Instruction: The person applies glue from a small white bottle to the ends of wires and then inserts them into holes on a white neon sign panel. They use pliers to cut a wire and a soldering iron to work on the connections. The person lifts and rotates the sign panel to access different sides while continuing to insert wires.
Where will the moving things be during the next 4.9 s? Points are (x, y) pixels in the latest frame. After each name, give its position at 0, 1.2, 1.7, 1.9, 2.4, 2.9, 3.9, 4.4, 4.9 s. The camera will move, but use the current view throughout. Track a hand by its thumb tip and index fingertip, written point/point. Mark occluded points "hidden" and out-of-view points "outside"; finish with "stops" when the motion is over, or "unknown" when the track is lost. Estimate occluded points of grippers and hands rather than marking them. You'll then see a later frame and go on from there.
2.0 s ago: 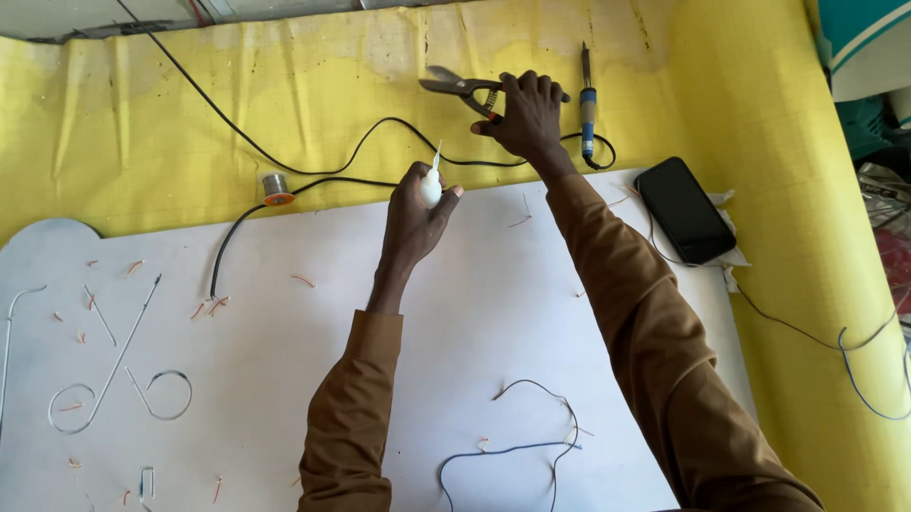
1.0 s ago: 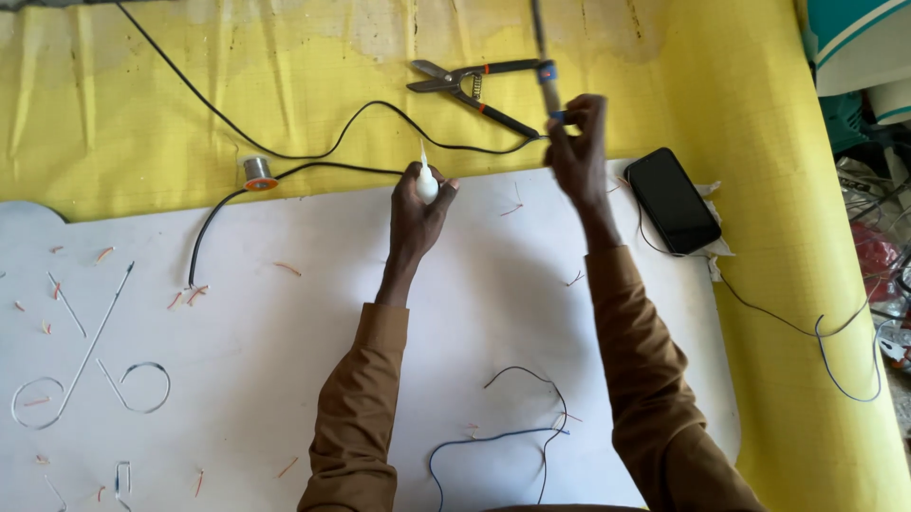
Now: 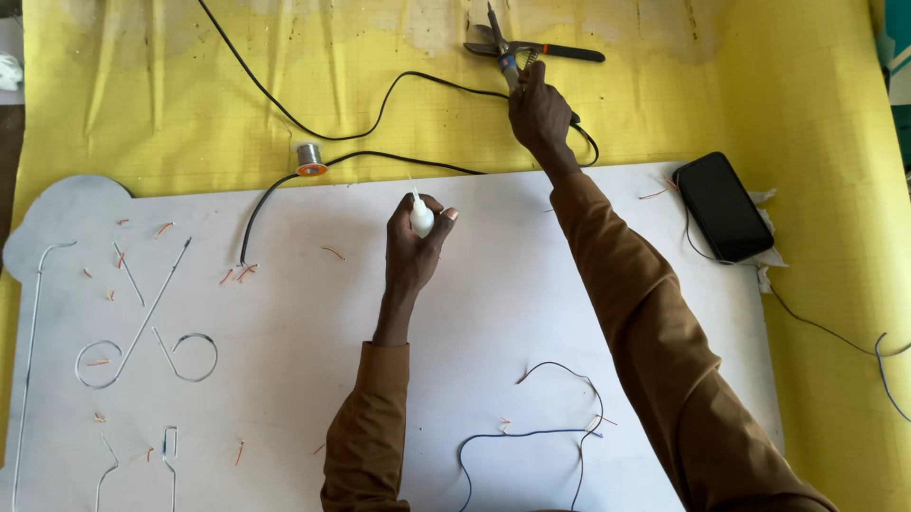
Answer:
small white glue bottle: (421, 218) (426, 222) (457, 261) (497, 292) (550, 413) (641, 417) (682, 404) (688, 406) (690, 402)
blue-handled soldering iron: (508, 63) (505, 87) (505, 102) (505, 102) (505, 102) (505, 102) hidden hidden hidden
long blue wire: (495, 435) (495, 435) (495, 435) (495, 435) (495, 435) (495, 435) (499, 438) (481, 419) (484, 413)
left hand: (452, 212)/(439, 217) (457, 220)/(444, 225) (491, 259)/(480, 260) (527, 295)/(514, 272) (542, 411)/(546, 391) (576, 460)/(578, 441) outside/(514, 506) (479, 487)/(477, 472) (470, 480)/(472, 465)
right hand: (514, 87)/(526, 76) (501, 115)/(511, 108) (478, 289)/(467, 247) (495, 334)/(496, 289) (530, 435)/(530, 417) (630, 441)/(641, 412) (674, 426)/(693, 413) (674, 429)/(703, 418) outside/(564, 505)

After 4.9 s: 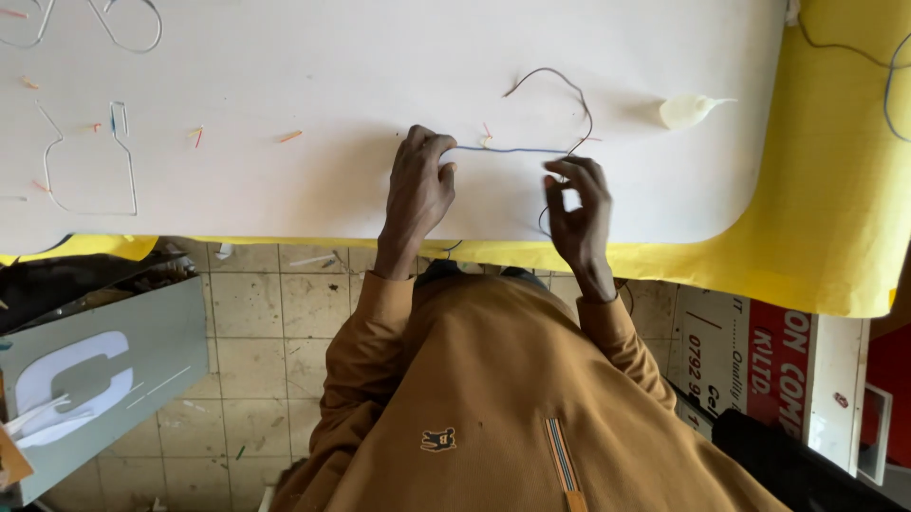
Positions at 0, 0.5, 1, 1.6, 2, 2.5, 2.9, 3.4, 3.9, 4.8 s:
long blue wire: (467, 148) (444, 141) (438, 155) (419, 144) (415, 144) (406, 141) (404, 139) (398, 138) (399, 136) (390, 139)
left hand: (449, 169)/(453, 148) (408, 151)/(403, 138) (394, 183)/(396, 183) (351, 141)/(340, 150) (348, 138)/(337, 146) (347, 130)/(337, 140) stops
right hand: (549, 175)/(544, 163) (465, 193)/(458, 150) (448, 182)/(439, 146) (450, 171)/(442, 154) (448, 172)/(438, 147) (427, 154)/(422, 148) (425, 159)/(415, 146) (411, 168)/(397, 138) (412, 164)/(401, 135) (398, 141)/(397, 134)

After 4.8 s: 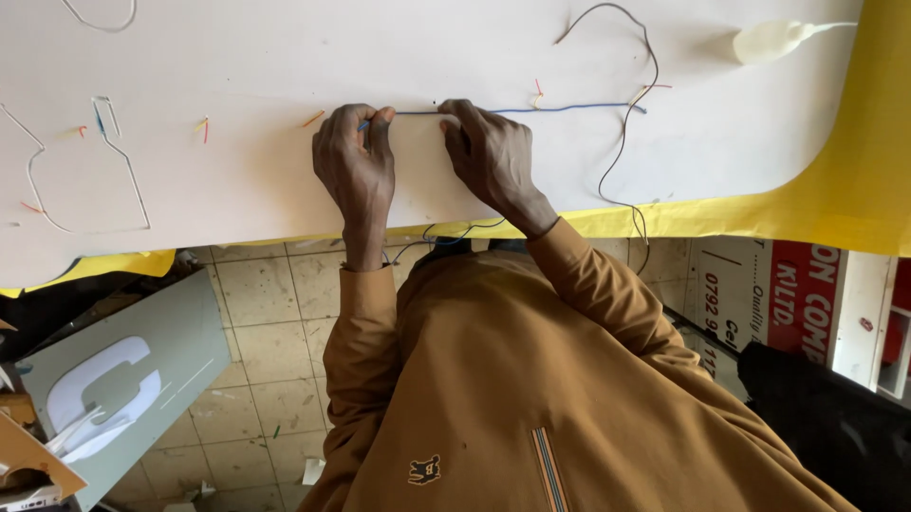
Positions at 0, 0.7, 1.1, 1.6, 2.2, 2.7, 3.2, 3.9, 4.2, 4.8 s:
long blue wire: (417, 112) (414, 113) (412, 112) (413, 114) (498, 111) (438, 110) (438, 109) (439, 111) (453, 107) (458, 79)
left hand: (391, 107)/(378, 120) (385, 109)/(376, 129) (389, 107)/(377, 120) (387, 108)/(381, 108) (420, 117)/(412, 124) (420, 115)/(421, 116) (422, 115)/(421, 113) (423, 120)/(425, 117) (425, 116)/(425, 117) (424, 86)/(426, 82)
right hand: (447, 121)/(445, 113) (447, 114)/(445, 116) (441, 115)/(439, 115) (443, 115)/(442, 115) (443, 113)/(444, 116) (457, 107)/(452, 98) (455, 106)/(453, 96) (453, 117)/(446, 109) (449, 152)/(448, 137) (478, 97)/(476, 104)

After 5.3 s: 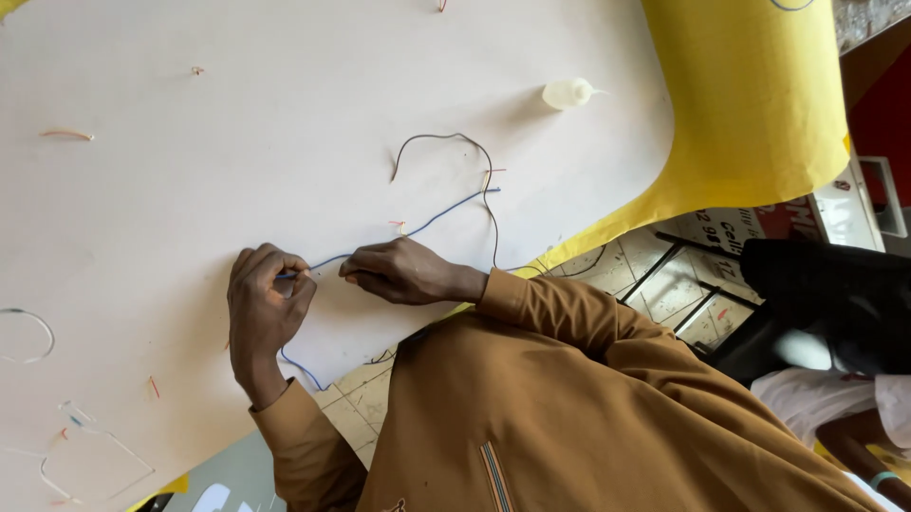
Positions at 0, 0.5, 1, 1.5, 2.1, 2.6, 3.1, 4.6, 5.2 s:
small white glue bottle: (567, 94) (567, 94) (567, 94) (567, 94) (567, 94) (567, 94) (567, 94) (727, 111) (773, 112)
long blue wire: (327, 262) (316, 293) (232, 385) (217, 441) (281, 453) (374, 421) (590, 500) stops
large white sign panel: (270, 185) (270, 185) (270, 185) (270, 185) (270, 185) (270, 185) (270, 185) (252, 180) (268, 190)
left hand: (302, 276)/(303, 274) (302, 278)/(303, 276) (301, 279)/(298, 282) (306, 284)/(296, 294) (305, 282)/(299, 282) (309, 283)/(309, 283) (426, 318)/(418, 303) (524, 307)/(538, 299) (535, 330)/(547, 346)
right hand: (351, 278)/(346, 278) (353, 282)/(347, 281) (354, 281)/(340, 277) (344, 281)/(338, 276) (350, 278)/(341, 273) (410, 314)/(399, 308) (592, 166)/(619, 121) (724, 142)/(723, 146) (742, 151)/(767, 111)

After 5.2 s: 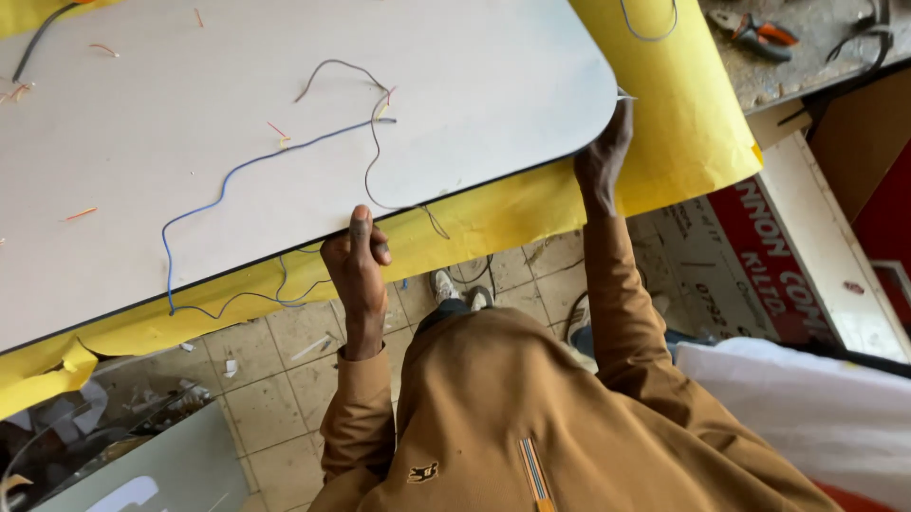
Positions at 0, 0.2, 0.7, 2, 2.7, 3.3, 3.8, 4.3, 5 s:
small white glue bottle: (622, 97) (606, 104) (574, 118) (529, 124) (555, 124) (564, 132) (570, 128) (577, 46) (549, 59)
large white sign panel: (235, 128) (244, 107) (254, 93) (150, 104) (183, 82) (245, 77) (249, 80) (138, 66) hidden
left hand: (358, 210)/(383, 247) (350, 196)/(381, 235) (319, 171)/(368, 206) (285, 113)/(323, 141) (285, 105)/(325, 130) (322, 150)/(361, 176) (340, 160)/(374, 186) (276, 75)/(326, 96) (270, 31)/(293, 78)
right hand: (578, 111)/(598, 82) (569, 130)/(582, 111) (557, 124)/(573, 95) (528, 148)/(521, 106) (557, 147)/(553, 98) (564, 150)/(566, 103) (578, 138)/(580, 96) (594, 56)/(580, 3) (553, 70)/(542, 22)

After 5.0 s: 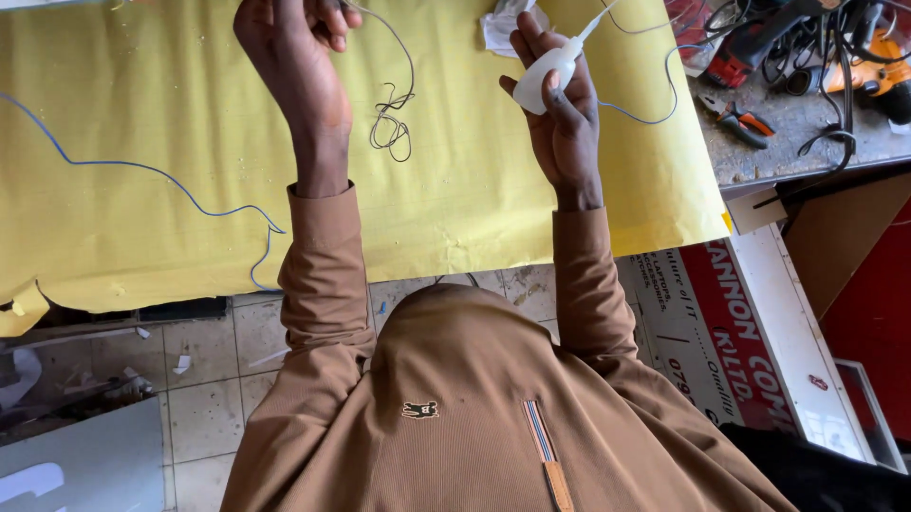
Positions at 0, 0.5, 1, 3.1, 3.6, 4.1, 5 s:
small white glue bottle: (547, 78) (524, 85) (479, 121) (492, 28) (500, 24) (500, 48) (461, 130)
left hand: outside/(312, 28) outside/(317, 50) outside/(338, 30) unknown
right hand: (546, 77)/(543, 38) (519, 92)/(517, 57) (456, 130)/(481, 111) (470, 26)/(483, 9) (476, 25)/(495, 7) (474, 52)/(501, 16) (433, 123)/(447, 104)

